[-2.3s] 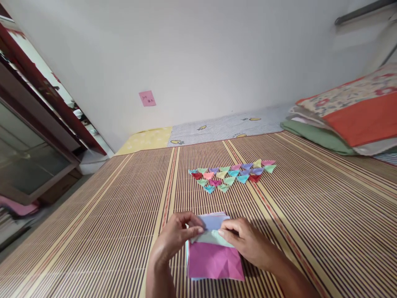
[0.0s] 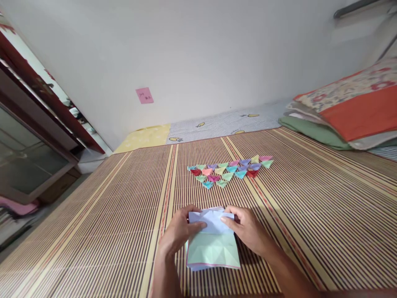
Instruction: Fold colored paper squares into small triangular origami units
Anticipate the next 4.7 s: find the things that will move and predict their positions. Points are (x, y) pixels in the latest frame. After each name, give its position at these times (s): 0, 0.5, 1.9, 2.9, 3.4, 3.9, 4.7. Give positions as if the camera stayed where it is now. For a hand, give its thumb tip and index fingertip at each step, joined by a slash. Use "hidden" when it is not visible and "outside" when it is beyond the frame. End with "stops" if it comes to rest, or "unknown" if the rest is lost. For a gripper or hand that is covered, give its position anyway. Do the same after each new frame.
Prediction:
stack of colored paper squares: (213, 243) (212, 240) (208, 230) (189, 225) (183, 223) (176, 222) (163, 215)
lavender paper square: (212, 222) (255, 209) (288, 246) (274, 237) (280, 245) (220, 241) (216, 242)
pale green paper square: (213, 249) (213, 249) (212, 233) hidden hidden hidden hidden
left hand: (207, 224)/(203, 217) (191, 209)/(190, 210) (218, 255)/(217, 225) (188, 229)/(189, 229) unknown
right hand: (223, 216)/(225, 223) (269, 202)/(267, 201) (313, 268)/(302, 262) (288, 238)/(286, 219) (294, 238)/(285, 226) (231, 228)/(223, 221) (230, 234)/(223, 220)

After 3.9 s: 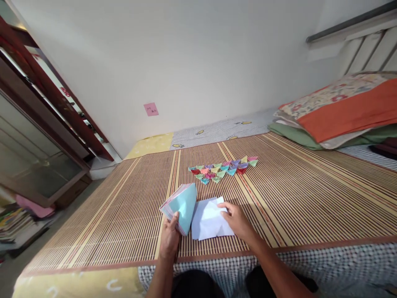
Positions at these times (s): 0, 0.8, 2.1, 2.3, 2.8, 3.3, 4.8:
stack of colored paper squares: (181, 207) (171, 201) (175, 202) (180, 202) (182, 200) (186, 202) (187, 206)
lavender paper square: (213, 218) (212, 217) (212, 210) (218, 201) stops
left hand: (178, 211)/(179, 208) (166, 204)/(162, 203) (168, 204)/(166, 203) (171, 205)/(169, 204) (183, 206)/(178, 204) (185, 205)/(182, 201) (183, 207)/(187, 205)
right hand: (222, 211)/(217, 207) (223, 217)/(218, 207) (216, 218)/(210, 207) (205, 214)/(199, 204) (193, 208)/(189, 202) (191, 222)/(195, 201) (199, 216)/(194, 200)

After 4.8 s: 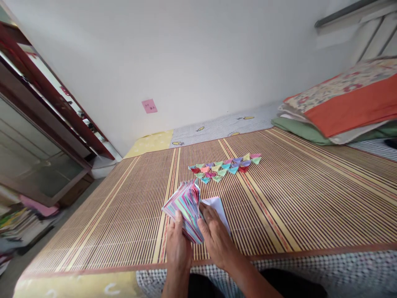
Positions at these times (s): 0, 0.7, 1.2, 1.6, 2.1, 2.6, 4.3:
stack of colored paper squares: (185, 209) (187, 207) (187, 208) (165, 220) (151, 221) (200, 208) (234, 199)
left hand: (181, 210)/(186, 207) (190, 210)/(191, 204) (185, 212)/(184, 203) (160, 225)/(157, 219) (147, 229)/(143, 230) (198, 225)/(205, 206) (222, 201)/(220, 191)
right hand: (198, 219)/(193, 202) (189, 229)/(194, 203) (186, 233)/(192, 205) (188, 238)/(183, 221) (212, 238)/(204, 224) unknown

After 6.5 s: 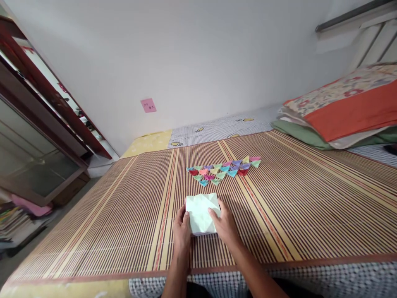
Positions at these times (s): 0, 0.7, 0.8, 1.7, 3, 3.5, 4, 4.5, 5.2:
stack of colored paper squares: (203, 215) (207, 203) stops
pale green paper square: (203, 213) (201, 214) (201, 214) (202, 213) (203, 190) (211, 180) (202, 188) (201, 189) (208, 187)
left hand: (190, 211)/(189, 206) (177, 191)/(179, 190) (172, 192)/(174, 189) (170, 194)/(170, 191) (192, 186)/(194, 185) (183, 184)/(182, 186) (200, 184)/(202, 183) (201, 184)/(199, 183) (209, 189)/(210, 198)
right hand: (211, 208)/(213, 198) (203, 241)/(195, 207) (205, 244)/(194, 213) (203, 236)/(199, 225) (215, 183)/(217, 191) (224, 178)/(225, 186) (213, 183)/(214, 179) (210, 191)/(210, 193) (218, 185)/(218, 186)

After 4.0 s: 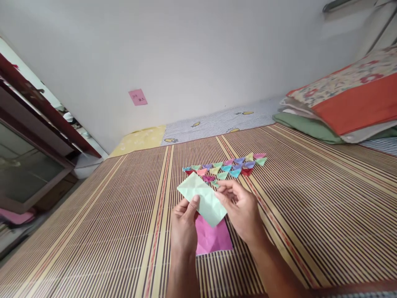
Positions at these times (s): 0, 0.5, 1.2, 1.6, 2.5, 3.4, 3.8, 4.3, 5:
pale green paper square: (202, 199) (201, 200) (210, 197) (205, 192) (203, 189) (214, 188) (228, 222) (207, 199) (207, 192)
left hand: (200, 194)/(202, 191) (201, 194)/(199, 190) (211, 200)/(212, 210) (209, 197)/(211, 208) (209, 197)/(206, 193) (218, 199)/(215, 193) (220, 203)/(219, 206) (209, 198)/(203, 193) (209, 197)/(205, 193)
right hand: (216, 191)/(217, 185) (212, 202)/(213, 203) (223, 193)/(222, 194) (222, 193)/(222, 198) (218, 195)/(224, 203) (221, 195)/(221, 197) (224, 208)/(220, 209) (222, 207)/(212, 208) (223, 191)/(226, 193)

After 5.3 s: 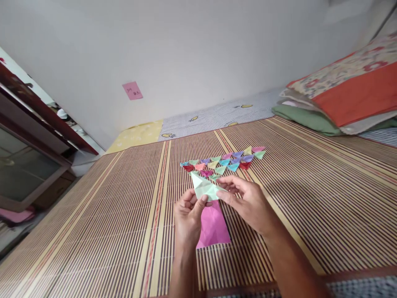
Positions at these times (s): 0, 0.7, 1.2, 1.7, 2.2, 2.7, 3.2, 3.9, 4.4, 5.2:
pale green paper square: (205, 188) (210, 195) (215, 193) (215, 197) (215, 195) (211, 202) (203, 201) (211, 199) (205, 197) (213, 198)
left hand: (211, 194)/(208, 191) (203, 191)/(202, 196) (205, 191)/(206, 200) (201, 189)/(202, 200) (207, 188)/(216, 196) (197, 186)/(209, 199) (198, 189)/(198, 191) (207, 191)/(207, 194) (204, 192)/(202, 193) (200, 191)/(198, 177)
right hand: (217, 189)/(216, 184) (217, 186)/(217, 196) (214, 198)/(211, 196) (209, 199)/(212, 199) (216, 188)/(218, 196) (217, 191)/(205, 191) (216, 185)/(208, 179) (211, 191)/(218, 197) (207, 197)/(215, 202) (215, 186)/(221, 197)

